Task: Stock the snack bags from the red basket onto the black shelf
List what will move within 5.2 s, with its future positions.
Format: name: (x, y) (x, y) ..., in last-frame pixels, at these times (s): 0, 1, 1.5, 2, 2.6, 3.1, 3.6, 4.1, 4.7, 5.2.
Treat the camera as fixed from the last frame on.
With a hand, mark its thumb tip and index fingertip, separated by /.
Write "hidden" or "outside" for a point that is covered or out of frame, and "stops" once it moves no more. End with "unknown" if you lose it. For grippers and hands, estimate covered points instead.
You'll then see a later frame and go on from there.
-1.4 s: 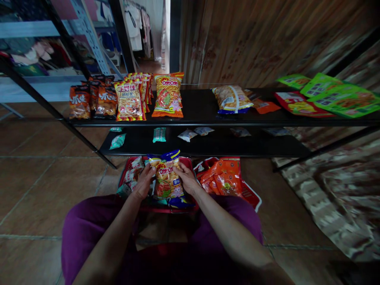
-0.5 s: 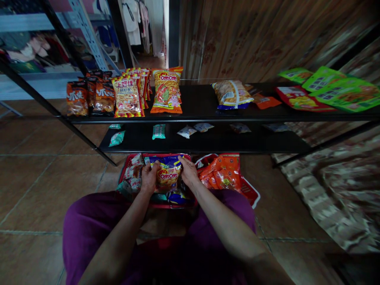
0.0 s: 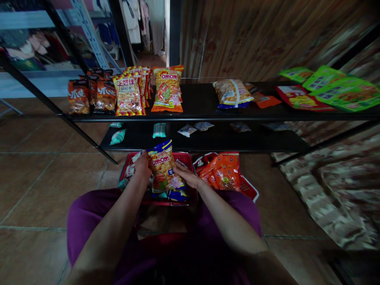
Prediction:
yellow snack bag with blue edges: (162, 167) (168, 162) (168, 163) (167, 165) (170, 158) (167, 159) (169, 157) (176, 160) (163, 157) (155, 166)
right hand: (174, 167)/(169, 160) (176, 166)/(171, 161) (174, 167)/(171, 164) (173, 167)/(170, 163) (176, 163)/(174, 159) (178, 171)/(178, 156) (181, 174)/(181, 156) (185, 172)/(185, 160) (170, 183)/(173, 164) unknown

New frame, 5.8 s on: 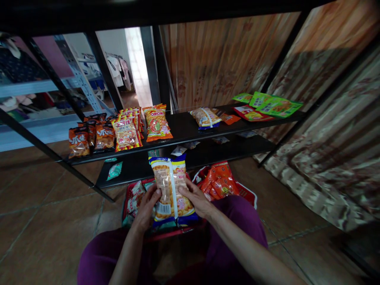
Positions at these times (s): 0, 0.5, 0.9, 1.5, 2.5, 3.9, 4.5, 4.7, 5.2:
yellow snack bag with blue edges: (171, 188) (173, 189) (173, 190) (169, 184) (170, 171) (171, 185) (180, 181) (187, 179) (186, 172)
left hand: (160, 189)/(160, 183) (160, 163)/(158, 166) (157, 161)/(152, 165) (152, 151)/(149, 157) (168, 190)/(166, 183) (166, 191)/(163, 186) (181, 207)/(175, 194) (174, 201)/(169, 191) (176, 186)/(177, 182)
right hand: (180, 189)/(175, 179) (182, 194)/(177, 178) (184, 192)/(178, 176) (185, 196)/(180, 184) (190, 187)/(187, 174) (192, 203)/(187, 182) (189, 199)/(183, 179) (195, 191)/(188, 180) (198, 176)/(187, 175)

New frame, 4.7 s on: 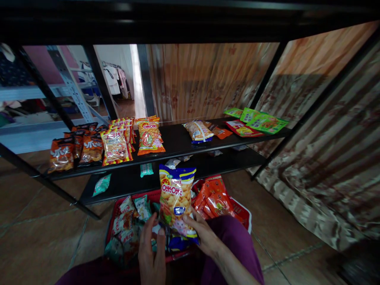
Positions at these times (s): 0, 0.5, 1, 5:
yellow snack bag with blue edges: (177, 201) (176, 193) (189, 150) (169, 124)
left hand: (160, 229)/(156, 215) (164, 211)/(166, 204) (182, 161)/(180, 157) (179, 135)/(178, 131)
right hand: (184, 217)/(178, 201) (188, 198)/(177, 196) (195, 162)/(193, 151) (179, 123)/(178, 118)

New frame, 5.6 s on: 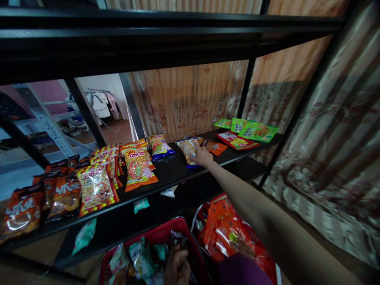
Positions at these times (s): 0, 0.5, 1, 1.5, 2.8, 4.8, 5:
yellow snack bag with blue edges: (191, 150) (183, 200) outside outside outside (110, 276) (107, 284)
left hand: (189, 261)/(189, 256) (168, 255)/(173, 248) (118, 258)/(131, 241) outside/(133, 271) outside outside outside
right hand: (190, 158)/(196, 143) (199, 197)/(184, 197) (176, 266)/(153, 275) (164, 262)/(160, 244) (166, 222)/(168, 218) outside/(150, 282) outside

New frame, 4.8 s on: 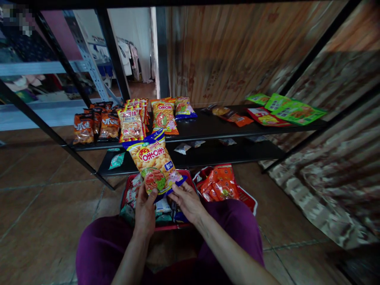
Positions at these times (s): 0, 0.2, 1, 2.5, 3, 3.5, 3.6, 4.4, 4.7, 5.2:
yellow snack bag with blue edges: (154, 164) (152, 166) (147, 167) (167, 167) (179, 177) (179, 171) (180, 166) (180, 160) (183, 160) (180, 164)
left hand: (156, 186)/(150, 176) (152, 185)/(150, 177) (147, 175)/(145, 173) (170, 184)/(162, 171) (177, 191)/(169, 176) (178, 185)/(167, 172) (180, 183)/(170, 168) (173, 183)/(166, 176) (172, 184)/(167, 177) (170, 188)/(166, 181)
right hand: (173, 184)/(173, 179) (174, 186)/(173, 181) (168, 181)/(165, 176) (185, 192)/(179, 185) (198, 179)/(185, 167) (199, 183)/(186, 164) (198, 181)/(186, 162) (193, 173)/(189, 159) (195, 172)/(190, 160) (195, 178)/(187, 161)

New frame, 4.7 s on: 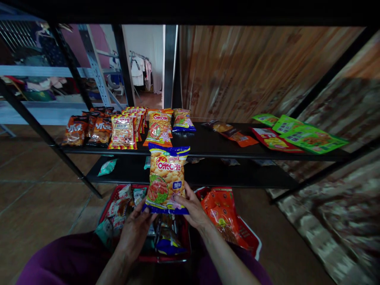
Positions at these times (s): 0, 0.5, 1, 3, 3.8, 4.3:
yellow snack bag with blue edges: (167, 179) (163, 182) (161, 179) (163, 167) (147, 204) (154, 197)
left hand: (150, 206)/(148, 196) (148, 210)/(145, 201) (144, 210)/(141, 201) (155, 201)/(143, 167) (133, 211)/(142, 192) (134, 230)/(145, 192)
right hand: (176, 197)/(175, 179) (174, 204)/(172, 181) (168, 209)/(173, 179) (176, 207)/(186, 180) (166, 166)/(164, 163) (168, 162)/(171, 163)

